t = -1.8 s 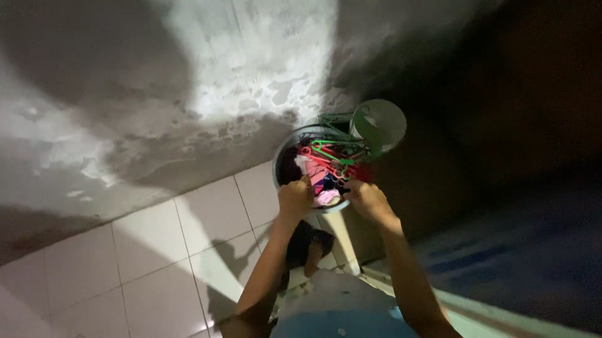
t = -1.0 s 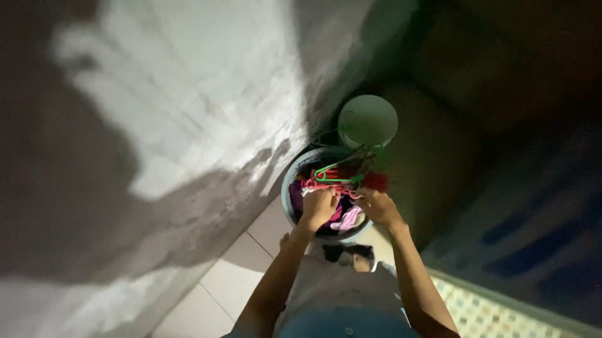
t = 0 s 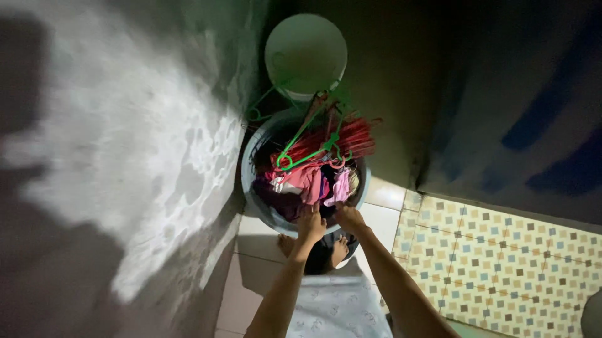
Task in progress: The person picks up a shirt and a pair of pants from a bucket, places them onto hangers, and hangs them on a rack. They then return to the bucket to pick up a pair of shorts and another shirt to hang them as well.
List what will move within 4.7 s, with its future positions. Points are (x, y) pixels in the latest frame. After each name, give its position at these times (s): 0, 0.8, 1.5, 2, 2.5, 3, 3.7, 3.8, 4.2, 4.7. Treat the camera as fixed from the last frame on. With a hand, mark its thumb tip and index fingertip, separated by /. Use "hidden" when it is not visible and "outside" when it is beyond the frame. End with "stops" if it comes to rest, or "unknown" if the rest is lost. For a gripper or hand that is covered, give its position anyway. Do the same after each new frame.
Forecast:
green plastic hanger: (317, 137) (317, 137) (317, 137) (317, 137) (317, 137) (322, 129) (324, 130) (326, 131) (328, 131) (322, 131)
purple garment with pink stripe: (325, 197) (322, 207) (322, 217) (321, 219) (313, 214) (300, 211) (289, 214) stops
salmon pink garment: (306, 180) (306, 180) (306, 180) (306, 180) (306, 180) (306, 180) (314, 185) (312, 190) (300, 195) (308, 190)
left hand: (325, 219)/(317, 199) (317, 218)/(313, 201) (318, 235)/(312, 214) (317, 232)/(307, 214) (309, 230)/(303, 210) (300, 224)/(294, 207) (326, 203)/(331, 189) (316, 208)/(317, 193) (306, 210)/(303, 206) (333, 215)/(334, 212)
right hand: (334, 213)/(335, 204) (325, 202)/(325, 202) (350, 157)/(357, 148) (355, 146)/(362, 141) (358, 145)/(363, 142) (352, 144)/(353, 145) (358, 156)/(356, 152) (361, 154)/(360, 150) (361, 151)/(359, 146) (359, 152)/(356, 146)

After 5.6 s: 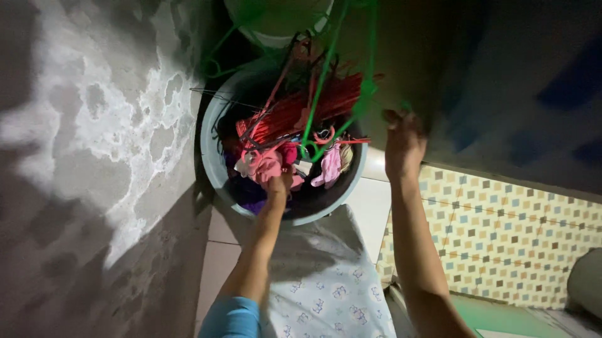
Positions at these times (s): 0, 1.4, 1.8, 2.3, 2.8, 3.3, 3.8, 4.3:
magenta shirt: (290, 153) outside outside hidden (597, 273) (428, 184) (521, 135) hidden
green plastic hanger: (346, 84) (437, 132) hidden hidden hidden hidden hidden hidden
right hand: (408, 120)/(406, 113) outside/(470, 273) unknown

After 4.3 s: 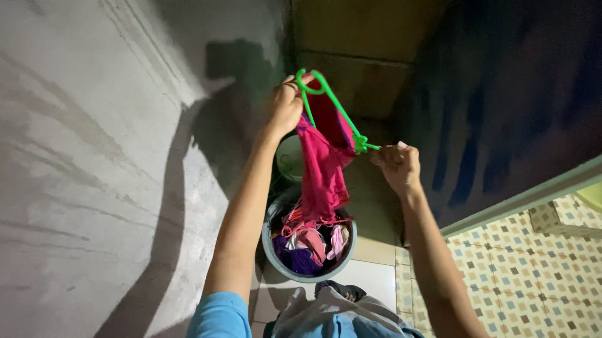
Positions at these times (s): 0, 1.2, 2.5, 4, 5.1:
magenta shirt: (325, 164) (351, 175) (356, 187) (575, 282) outside
green plastic hanger: (337, 117) (347, 159) (369, 154) outside outside
left hand: (297, 93)/(314, 75) (340, 109)/(352, 97) (362, 150)/(364, 146) outside outside
right hand: (403, 142)/(403, 165) (338, 147)/(359, 161) (382, 146)/(381, 127) outside outside

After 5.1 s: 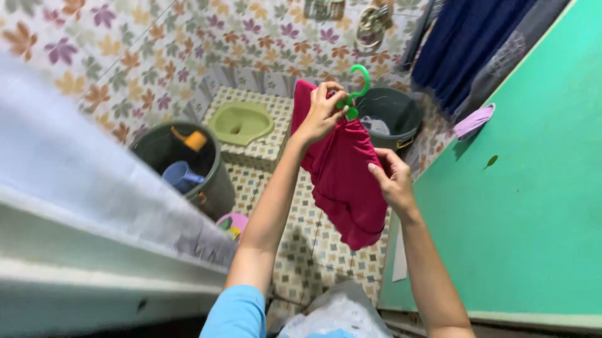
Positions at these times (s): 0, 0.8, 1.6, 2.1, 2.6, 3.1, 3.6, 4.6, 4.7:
magenta shirt: (346, 174) (438, 52) outside outside outside outside outside hidden hidden
green plastic hanger: (351, 109) outside outside outside hidden hidden hidden hidden hidden
left hand: (346, 109)/(346, 93) outside outside outside outside (416, 46)/(416, 33) (375, 117)/(373, 108) (191, 317)/(185, 308) (184, 337)/(179, 330)
right hand: (369, 165)/(368, 153) (484, 28)/(493, 15) outside outside outside (463, 21)/(478, 0) (397, 108)/(395, 105) (187, 322)/(189, 317) outside

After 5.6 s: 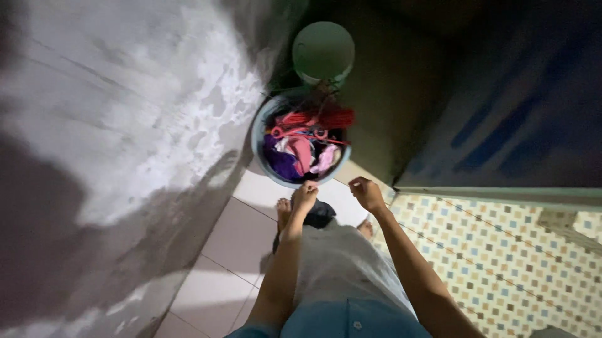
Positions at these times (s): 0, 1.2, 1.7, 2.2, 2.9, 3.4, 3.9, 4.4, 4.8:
mustard brown garment: hidden (273, 126) (271, 137) (270, 147) (283, 162) (293, 160) stops
left hand: (317, 186)/(316, 181) (290, 170)/(291, 169) (277, 138)/(273, 130) (279, 156)/(273, 150) (282, 188)/(282, 176) (286, 168)/(287, 160) stops
right hand: (351, 188)/(351, 185) (317, 171)/(319, 166) (298, 160)/(297, 156) (299, 164)/(299, 159) (304, 157)/(288, 158) (298, 172)/(295, 170) (326, 153)/(327, 148) (335, 142)/(342, 139) (335, 146)/(339, 147)

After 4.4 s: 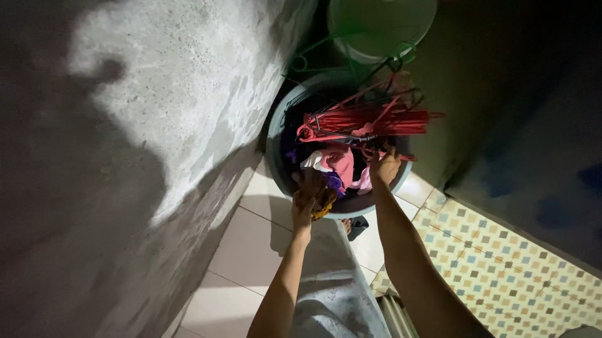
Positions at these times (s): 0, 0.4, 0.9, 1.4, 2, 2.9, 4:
mustard brown garment: (316, 193) (320, 192) (326, 188) (328, 190) stops
thin black hanger: (350, 141) (350, 141) (366, 151) (366, 152) (373, 155) (381, 159) (379, 163)
left hand: (313, 200)/(305, 189) (317, 198)/(310, 187) (324, 197)/(317, 186) (328, 200)/(315, 188) (327, 203)/(318, 190) (330, 204)/(321, 190) (332, 203)/(324, 189)
right hand: (375, 150)/(386, 146) (374, 153)/(379, 153) (363, 163)/(367, 157) (366, 163)/(372, 155) (383, 161)/(384, 148) (393, 163)/(394, 154) (399, 159)/(400, 153)

